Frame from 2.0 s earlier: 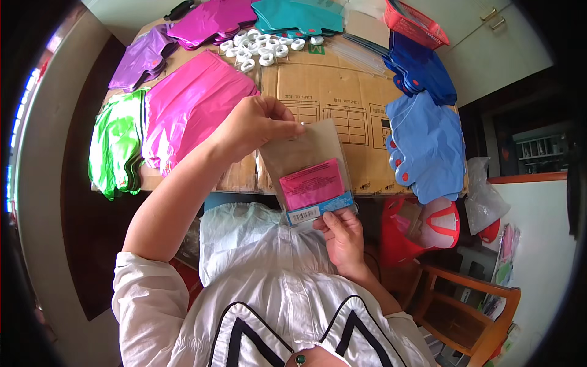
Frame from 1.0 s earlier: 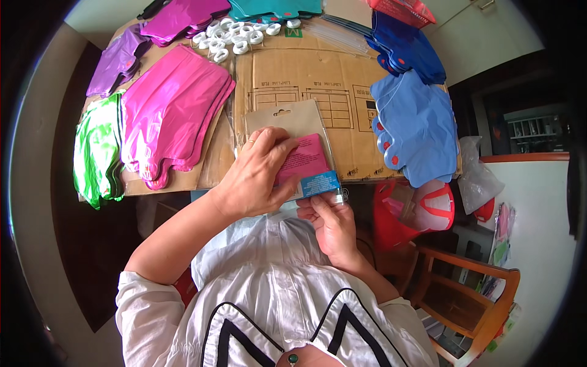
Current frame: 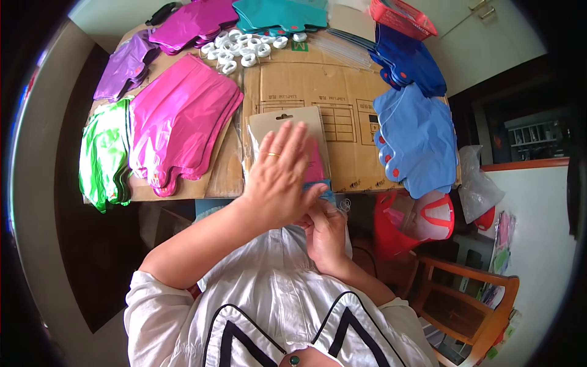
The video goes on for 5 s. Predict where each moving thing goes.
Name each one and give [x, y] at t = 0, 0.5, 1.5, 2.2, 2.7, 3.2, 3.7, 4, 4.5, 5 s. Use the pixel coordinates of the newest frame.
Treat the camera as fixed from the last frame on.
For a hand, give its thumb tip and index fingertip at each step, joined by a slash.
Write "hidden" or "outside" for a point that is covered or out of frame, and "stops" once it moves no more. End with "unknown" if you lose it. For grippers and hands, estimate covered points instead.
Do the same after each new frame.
clear balloon packet with cardboard backing: [290, 158] [290, 152] [292, 158] [296, 159] [295, 153] [299, 148] stops
thin adhesive backing strip: hidden hidden [349, 208] [330, 212] hidden hidden hidden hidden hidden hidden
left hand: [318, 185]/[309, 138] [304, 190]/[307, 155] [293, 195]/[299, 185] [300, 196]/[306, 186] [300, 194]/[307, 183] [289, 190]/[309, 180] [287, 196]/[311, 182] stops
right hand: [311, 199]/[303, 203] [311, 196]/[303, 197] [370, 220]/[374, 214] [336, 218]/[336, 208] [348, 188]/[360, 193] [346, 193]/[348, 185] [350, 198]/[355, 196] [351, 215]/[358, 211] [330, 269]/[330, 268] [345, 199]/[349, 194]

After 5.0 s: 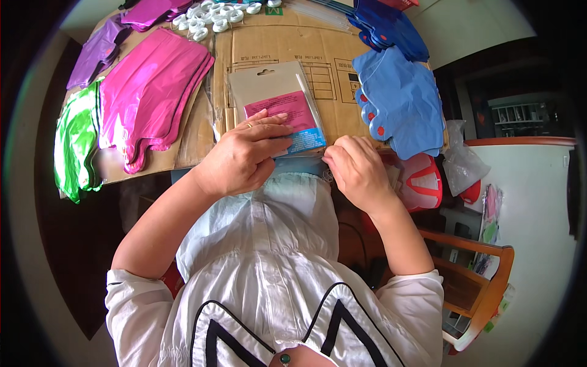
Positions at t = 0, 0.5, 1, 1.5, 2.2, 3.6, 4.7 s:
clear balloon packet with cardboard backing: [278, 110] [280, 111] [275, 119] [269, 114] [286, 140] [262, 164] hidden
left hand: [262, 159]/[288, 140] [262, 157]/[290, 143] [241, 181]/[253, 165] [242, 159]/[268, 118] [259, 196]/[282, 173] [229, 167]/[241, 179] [214, 176]/[222, 162]
right hand: [328, 160]/[333, 154] [346, 210]/[350, 210] [319, 171]/[317, 149] [308, 148]/[328, 137] [302, 194]/[299, 188] [297, 199]/[293, 205] [412, 191]/[416, 192]

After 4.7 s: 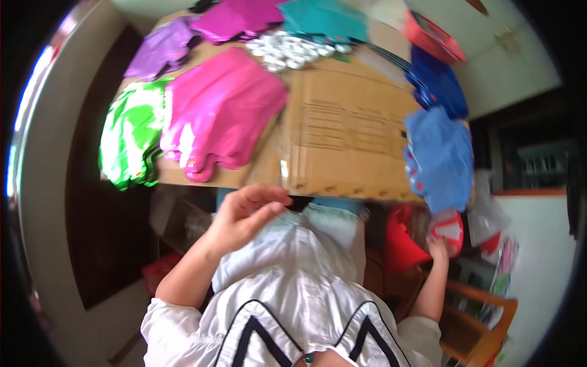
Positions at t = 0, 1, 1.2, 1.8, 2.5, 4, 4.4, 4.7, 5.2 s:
pink foil balloon: [223, 104] [207, 101] [205, 100] [204, 98] [197, 102] [216, 104] outside [339, 109] [302, 102]
left hand: [278, 206]/[286, 195] [182, 206]/[175, 190] [194, 167]/[182, 156] [193, 165]/[179, 145] [180, 162]/[174, 150] [213, 177]/[218, 157] [202, 179]/[216, 151] [195, 173]/[204, 149] [141, 198]/[135, 180]
right hand: [435, 235]/[438, 236] [198, 143]/[207, 137] [200, 134]/[207, 131] [203, 133]/[204, 123] [199, 153]/[194, 145] [219, 72]/[224, 72] outside [334, 182]/[330, 159] [314, 167]/[318, 140]

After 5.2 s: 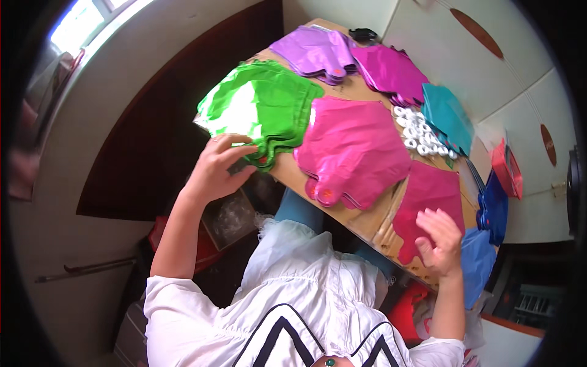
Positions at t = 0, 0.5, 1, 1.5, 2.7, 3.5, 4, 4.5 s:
green foil balloon: [259, 106] [261, 105] [260, 99] [261, 98] [380, 0] [328, 42] [369, 25] [416, 14]
light purple foil balloon: [314, 51] [314, 51] [314, 51] [314, 51] [312, 44] [290, 51] [310, 44] [415, 32]
left hand: [248, 167]/[257, 149] [257, 158]/[264, 151] [260, 147]/[258, 141] [262, 161]/[268, 149] [333, 74]/[338, 66] [333, 67]/[330, 66] [327, 75]/[335, 71] [386, 94]/[396, 88]
right hand: [413, 239]/[421, 221] [284, 137]/[280, 128] [275, 135]/[269, 130] [273, 126]/[277, 123] outside [343, 64]/[336, 66] [343, 38]/[339, 38] [443, 46]/[438, 38]

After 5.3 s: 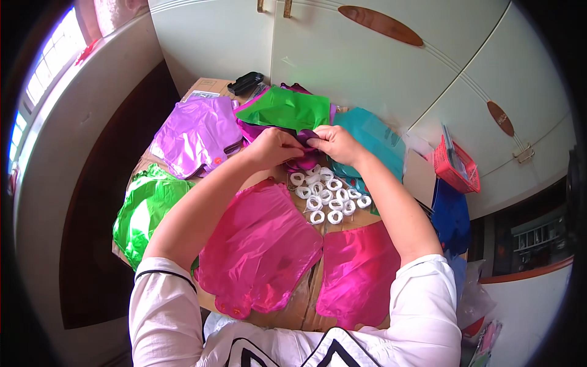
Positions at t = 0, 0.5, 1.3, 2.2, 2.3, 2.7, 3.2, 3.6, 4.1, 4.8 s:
green foil balloon: [286, 108] [289, 104] [288, 104] [407, 71] [402, 94] [384, 116] [386, 134] [398, 136] hidden hidden
light purple foil balloon: [307, 137] [309, 131] [311, 127] [409, 80] [405, 91] [389, 131] [394, 160] [382, 132] [497, 84] [525, 114]
magenta foil balloon: [261, 127] [252, 120] [253, 121] [418, 91] [410, 115] [395, 135] [441, 127] [475, 122] [512, 118] [499, 199]
teal foil balloon: [374, 139] [374, 139] [374, 139] [374, 139] [374, 139] [359, 143] [350, 133] [354, 132] [460, 106] [494, 148]
left hand: [298, 153]/[299, 152] [299, 143]/[293, 138] [296, 139]/[293, 134] [361, 178]/[371, 171] [363, 183]/[376, 178] [365, 182]/[372, 178] [371, 169]/[370, 164] [382, 172]/[386, 162] [370, 177]/[366, 164] [411, 169]/[410, 153]
right hand: [307, 143]/[307, 143] [305, 142]/[300, 141] [303, 139]/[298, 133] [443, 96]/[439, 86] [422, 124]/[413, 111] [412, 132]/[408, 133] [391, 161]/[388, 156] [389, 159]/[390, 150] [497, 119]/[495, 120] [529, 159]/[528, 157]

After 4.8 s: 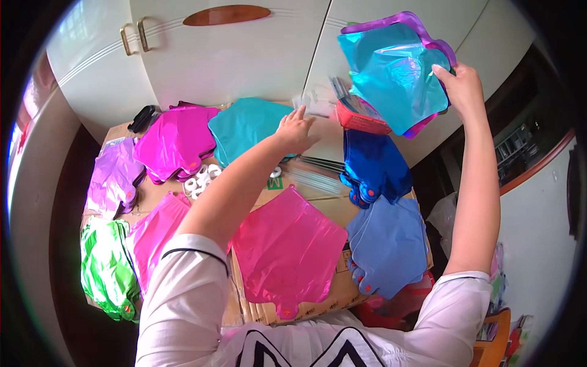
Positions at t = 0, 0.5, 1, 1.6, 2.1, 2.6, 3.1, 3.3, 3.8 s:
green foil balloon: hidden hidden [427, 89] [397, 162] [398, 157] [393, 156] [398, 186] [400, 199] [404, 234]
light purple foil balloon: [404, 20] [451, 31] [465, 89] [366, 154] [376, 162] [379, 154] hidden hidden hidden
magenta foil balloon: [422, 124] [429, 133] [465, 183] [376, 177] [378, 168] hidden hidden hidden hidden
teal foil balloon: [396, 75] [411, 77] [448, 135] [416, 166] [388, 191] hidden hidden hidden hidden
dark blue foil balloon: [376, 165] [376, 165] [376, 165] [359, 189] [364, 184] [365, 181] [435, 152] [479, 169] [375, 256]
light blue foil balloon: [388, 244] [388, 244] [388, 244] [388, 244] [388, 244] [388, 244] [388, 244] [388, 244] [373, 268]
clear plastic bag: [314, 105] [323, 103] [327, 115] [338, 117] [338, 117] [338, 117] [338, 117] [338, 117] hidden
left hand: [314, 133]/[310, 118] [302, 124]/[306, 119] [317, 133]/[313, 121] [353, 192]/[370, 187] [364, 183]/[365, 179] [375, 171]/[374, 164] [364, 183]/[371, 178] [360, 183]/[369, 177] [354, 284]/[369, 284]
right hand: [434, 65]/[437, 66] [463, 79]/[462, 75] [489, 129]/[492, 130] [392, 186]/[392, 181] [386, 175]/[385, 166] [375, 182]/[377, 175] [459, 156]/[457, 159] [494, 170]/[493, 171] [393, 269]/[394, 261]

